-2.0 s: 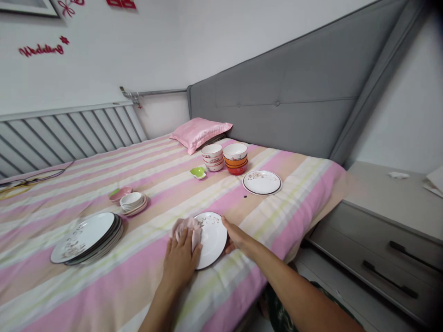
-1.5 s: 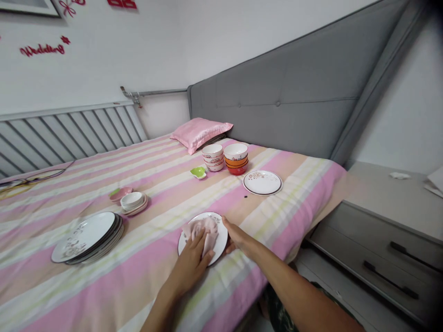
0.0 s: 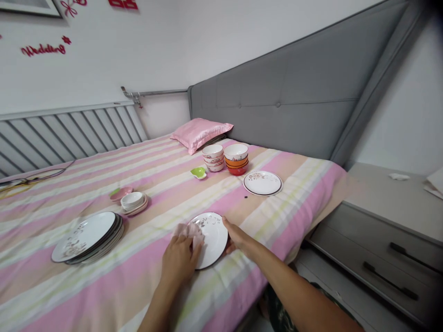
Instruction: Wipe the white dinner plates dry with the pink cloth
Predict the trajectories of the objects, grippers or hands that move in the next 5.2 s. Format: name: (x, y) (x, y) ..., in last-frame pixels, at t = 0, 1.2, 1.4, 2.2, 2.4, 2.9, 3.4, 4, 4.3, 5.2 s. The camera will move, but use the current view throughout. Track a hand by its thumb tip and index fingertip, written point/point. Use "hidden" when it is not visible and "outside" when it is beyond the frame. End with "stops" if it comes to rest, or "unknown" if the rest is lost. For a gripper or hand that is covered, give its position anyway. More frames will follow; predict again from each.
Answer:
pink cloth: (188, 235) (198, 233) (193, 231) (182, 231) (185, 230) (212, 237) (210, 243) (192, 231) (199, 232) (207, 243)
left hand: (200, 241)/(196, 248) (210, 246)/(207, 230) (205, 243)/(199, 232) (189, 240)/(185, 228) (195, 242)/(195, 227) (218, 255)/(221, 235) (217, 260)/(215, 265) (202, 243)/(204, 229) (212, 251)/(211, 229) (211, 254)/(205, 271)

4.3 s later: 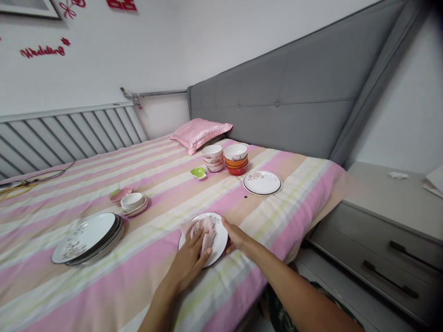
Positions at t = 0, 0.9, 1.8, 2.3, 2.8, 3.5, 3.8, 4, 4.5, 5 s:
pink cloth: (199, 232) (207, 243) (198, 232) (210, 240) (194, 240) (189, 235) stops
left hand: (212, 251)/(211, 229) (211, 253)/(205, 271) (211, 252)/(211, 230) (220, 262)/(225, 256) (203, 246)/(198, 259) (202, 248)/(204, 233) (202, 248)/(205, 233) (202, 248)/(206, 234) (203, 249)/(207, 232) (206, 251)/(208, 230)
right hand: (222, 217)/(214, 233) (222, 218)/(214, 232) (222, 218)/(215, 234) (221, 218)/(215, 234) (222, 218)/(215, 234) (222, 219)/(216, 231) (225, 217)/(220, 223) (225, 222)/(222, 227) (223, 230)/(222, 236) (216, 232)/(217, 232)

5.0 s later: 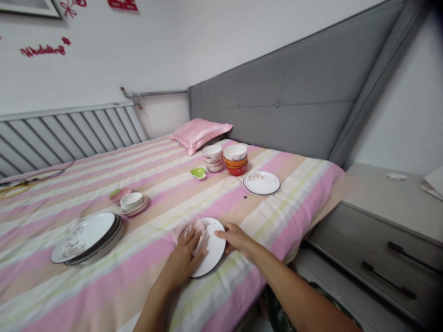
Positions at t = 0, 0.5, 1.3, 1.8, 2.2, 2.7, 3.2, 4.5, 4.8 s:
white floral dinner plate: (201, 247) (199, 247) (189, 243) (189, 242) (192, 243) (193, 244) (194, 243) (188, 245) (189, 246)
pink cloth: (191, 235) (193, 232) (186, 225) (206, 229) (210, 235) (205, 242) (183, 237) (199, 229) (204, 234)
left hand: (205, 251)/(207, 230) (205, 247)/(203, 226) (199, 235)/(193, 214) (215, 251)/(217, 226) (220, 262)/(223, 237) (212, 259)/(209, 264) (196, 238)/(194, 242) (205, 248)/(207, 222) (207, 251)/(212, 230)
right hand: (216, 232)/(216, 232) (213, 243)/(206, 231) (206, 257)/(195, 225) (209, 257)/(198, 233) (209, 261)/(205, 252) (209, 251)/(201, 240) (208, 235)/(201, 235) (205, 257)/(197, 235) (205, 257)/(200, 242)

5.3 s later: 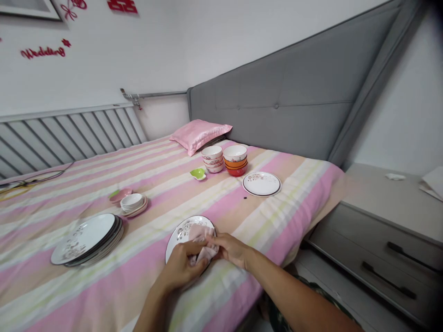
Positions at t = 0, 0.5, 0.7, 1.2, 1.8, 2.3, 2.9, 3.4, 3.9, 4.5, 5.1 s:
pink cloth: (202, 244) (182, 252) (179, 252) (179, 252) (176, 249) (180, 233) (186, 223) (200, 231) (204, 236) (202, 250) (188, 256)
left hand: (210, 256)/(213, 261) (193, 248)/(183, 267) (190, 243)/(183, 256) (190, 244)/(184, 249) (175, 260)/(184, 246) (174, 245)/(184, 235) (187, 235)/(191, 223) (199, 245)/(206, 229) (201, 253)/(211, 239) (199, 264)/(213, 263) (179, 265)/(192, 266)
right hand: (206, 237)/(200, 241) (206, 236)/(200, 240) (204, 242)/(200, 240) (204, 246)/(200, 242) (204, 247)/(200, 241) (204, 250)/(200, 242) (205, 257)/(200, 244) (205, 257)/(198, 244) (204, 254)/(198, 238) (206, 236)/(203, 246) (205, 237)/(201, 243)

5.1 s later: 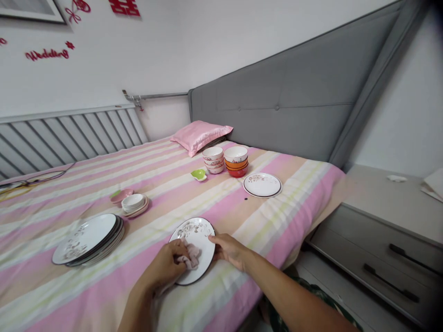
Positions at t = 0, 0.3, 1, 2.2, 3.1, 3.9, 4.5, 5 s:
white floral dinner plate: (192, 251) (191, 251) (189, 252) (188, 253) (188, 252) (214, 218) (214, 213) (198, 234)
pink cloth: (189, 256) (182, 246) (184, 225) (200, 243) (201, 246) (198, 238) (193, 239) (153, 233)
left hand: (180, 265)/(193, 266) (176, 254)/(183, 253) (182, 236)/(188, 224) (196, 259)/(213, 252) (198, 264)/(211, 264) (197, 252)/(206, 241) (186, 250)/(191, 238) (157, 233)/(154, 230)
right hand: (206, 237)/(202, 243) (206, 238)/(202, 244) (204, 246)/(199, 249) (205, 241)/(201, 250) (207, 234)/(203, 246) (228, 224)/(225, 225) (230, 215)/(225, 210) (222, 242)/(206, 227)

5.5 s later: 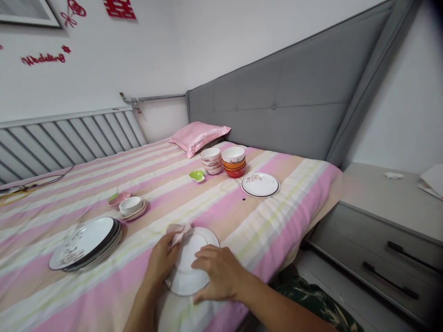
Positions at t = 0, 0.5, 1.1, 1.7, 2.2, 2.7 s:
pink cloth: (180, 234) (191, 235) (191, 260) (195, 250) (197, 245) (197, 245)
left hand: (178, 241)/(180, 233) (189, 248)/(194, 232) (205, 261)/(213, 253) (172, 234)/(168, 235) unknown
right hand: (194, 303)/(191, 268) (190, 285)/(191, 271) (198, 253)/(191, 237) (206, 255)/(194, 247) (211, 248)/(205, 239) (207, 255)/(205, 240)

